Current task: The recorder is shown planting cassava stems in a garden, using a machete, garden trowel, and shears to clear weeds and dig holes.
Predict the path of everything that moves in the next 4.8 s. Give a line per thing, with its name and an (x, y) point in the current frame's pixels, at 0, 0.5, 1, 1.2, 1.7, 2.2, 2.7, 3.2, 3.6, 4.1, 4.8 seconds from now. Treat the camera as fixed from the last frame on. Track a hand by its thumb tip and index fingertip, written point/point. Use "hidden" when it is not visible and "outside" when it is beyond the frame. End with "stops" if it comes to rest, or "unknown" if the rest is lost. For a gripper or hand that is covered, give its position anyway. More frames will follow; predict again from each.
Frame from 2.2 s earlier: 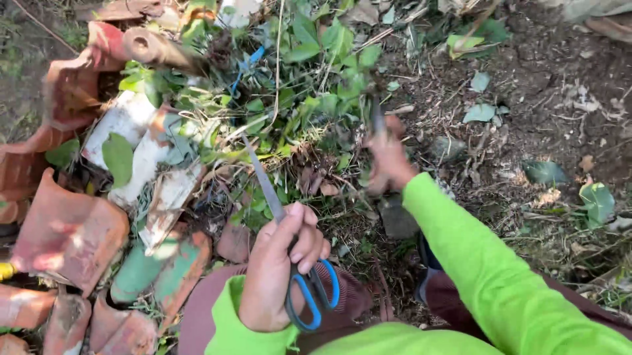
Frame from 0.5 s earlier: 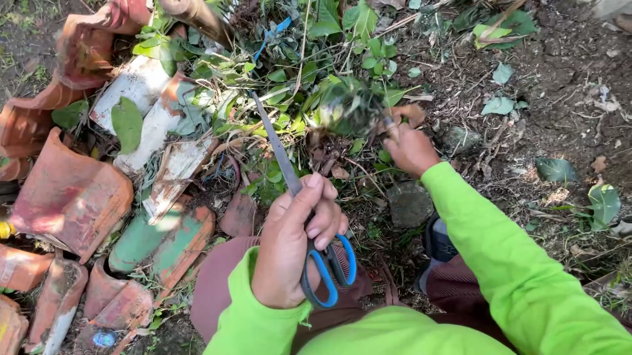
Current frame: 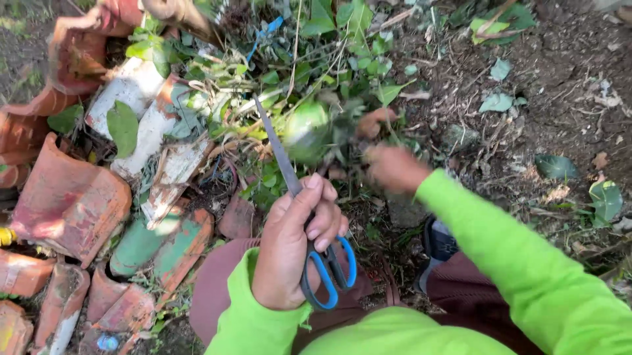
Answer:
blue-handled scissors: (305, 213) (303, 212) (308, 223) (308, 220) (301, 230) (299, 229) (302, 227) (324, 216) (324, 217) (320, 220) (328, 223)
wooden-handled machete: (361, 150) (367, 144) (337, 173) (348, 162) (378, 117) (437, 67) (414, 96) (401, 107) (416, 84) (446, 68) (434, 85)
left hand: (311, 177)/(329, 196) (306, 181)/(324, 198) (313, 185)/(331, 205) (309, 187)/(329, 206) (308, 194)/(326, 215) (301, 197)/(321, 217) (306, 196)/(324, 215) (335, 183)/(347, 201) (333, 189)/(347, 207) (329, 186)/(344, 204) (338, 192)/(352, 210)
right hand: (371, 167)/(370, 157) (375, 166)/(381, 155) (349, 193)/(356, 182) (365, 186)/(374, 176) (389, 139)/(396, 140) (416, 90)/(418, 99) (405, 108)/(402, 115) (397, 119)/(402, 125) (406, 96)/(409, 106) (439, 86)/(438, 87) (407, 110)/(415, 113)

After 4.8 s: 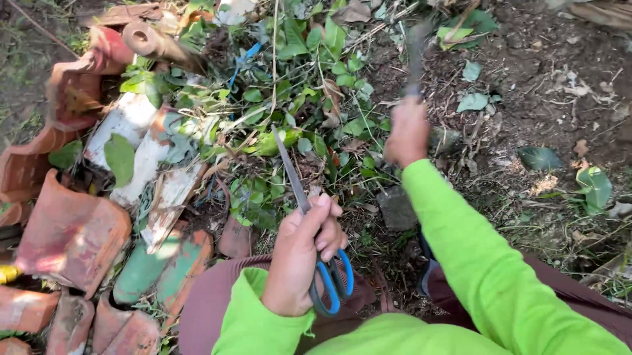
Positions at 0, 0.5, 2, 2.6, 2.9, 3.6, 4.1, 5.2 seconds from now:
blue-handled scissors: (313, 231) (310, 243) (259, 260) (272, 264) (275, 263) (278, 263) stops
wooden-handled machete: (413, 91) (372, 122) (399, 113) (410, 118) (410, 113) (384, 133) stops
bunch of leafy weeds: hidden hidden (356, 173) (356, 173) (356, 173) (358, 165) (369, 168) (386, 136)
left hand: (321, 199)/(336, 216) (321, 205)/(334, 222) (262, 226)/(282, 240) (274, 231)/(296, 247) (280, 231)/(300, 246) (284, 229)/(303, 245) stops
right hand: (390, 117)/(399, 119) (367, 137)/(372, 140) (406, 126)/(417, 126) (409, 137)/(419, 140) (406, 127)/(421, 122) (372, 161)/(367, 160) (375, 167)/(374, 167) (404, 108)/(395, 111)

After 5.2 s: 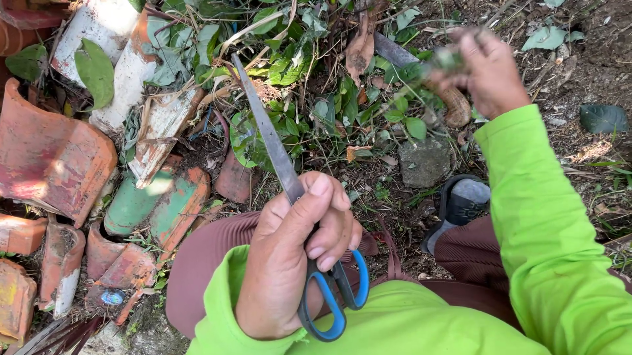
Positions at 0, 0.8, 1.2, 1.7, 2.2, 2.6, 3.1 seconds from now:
blue-handled scissors: (307, 223) (316, 219) (316, 219) (314, 213) (312, 197) (315, 185) (298, 173)
wooden-handled machete: (419, 69) (419, 69) (419, 69) (419, 69) (419, 69) (419, 69) (433, 71)
bunch of leafy weeds: (434, 71) (427, 86) stops
left hand: (316, 182)/(341, 204) (328, 181)/(350, 203) (326, 178)/(347, 201) (324, 175)/(345, 197) (322, 166)/(342, 187) (323, 150)/(343, 171) (296, 146)/(320, 160)
right hand: (462, 36)/(449, 39) (398, 121)/(393, 130) (400, 111)/(399, 120) (402, 109)/(402, 117) (395, 120)/(396, 117) (395, 127)/(397, 127) (441, 104)/(448, 102)

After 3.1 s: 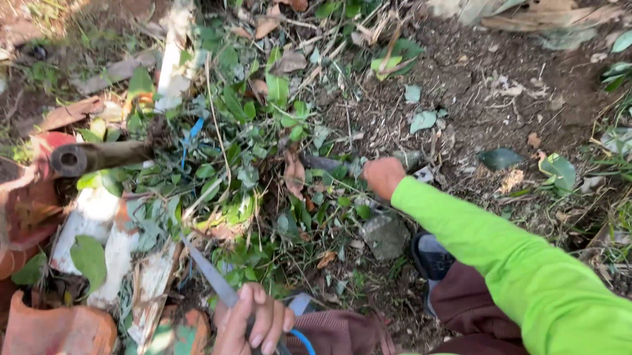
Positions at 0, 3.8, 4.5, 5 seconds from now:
blue-handled scissors: (245, 316) hidden outside outside
left hand: (239, 293)/(260, 297) outside outside outside

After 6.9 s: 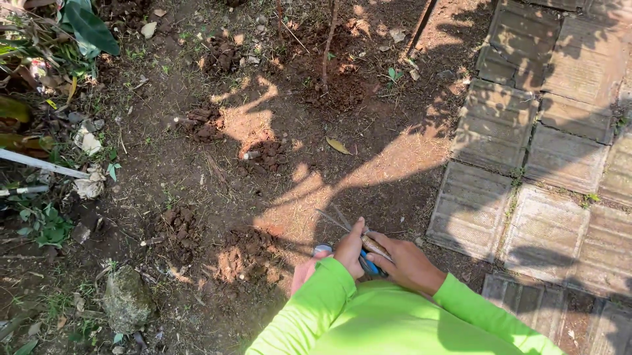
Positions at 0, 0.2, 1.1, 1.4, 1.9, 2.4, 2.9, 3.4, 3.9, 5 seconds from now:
blue-handled scissors: (357, 243) (362, 245) (375, 247) (383, 238) (402, 190) (412, 174) (437, 190) (475, 203) (472, 196) (458, 182)
wooden-handled machete: (359, 237) (368, 242) (401, 247) (412, 234) (441, 181) (447, 165) (479, 189) (534, 211) (516, 198) outside
left hand: (359, 220)/(368, 231) (364, 222)/(372, 232) (386, 222)/(391, 235) (397, 215)/(399, 224) (422, 175)/(423, 187) (433, 161)/(434, 178) (460, 181)/(459, 197) (503, 187)/(499, 202) (501, 171)/(498, 199) (467, 160)/(479, 176)
right hand: (370, 259)/(368, 234) (377, 262)/(375, 235) (406, 268)/(404, 237) (418, 254)/(419, 224) (439, 203)/(447, 180) (441, 185)/(453, 165) (469, 210)/(483, 191) (526, 234)/(540, 209) (514, 219)/(523, 200) outside

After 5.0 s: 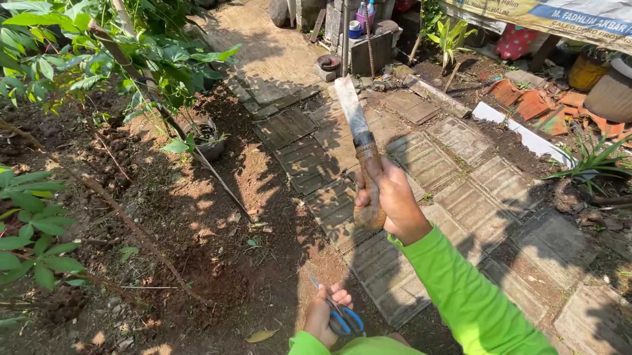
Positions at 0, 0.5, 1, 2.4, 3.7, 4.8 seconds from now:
blue-handled scissors: (332, 306) (323, 314) (310, 309) (300, 309) (315, 304) (351, 309)
wooden-handled machete: (364, 144) (340, 215) (329, 256) (314, 294) (334, 297) (361, 294)
left hand: (321, 287)/(338, 288) (310, 297)/(330, 297) (299, 296)/(312, 295) (279, 282)/(294, 283) (307, 279)/(317, 287) (344, 302)/(353, 303)
right hand: (373, 161)/(363, 164) (342, 221)/(339, 227) (327, 273)/(329, 273) (311, 330)/(323, 317) (325, 331)/(340, 324) (363, 324)/(360, 306)

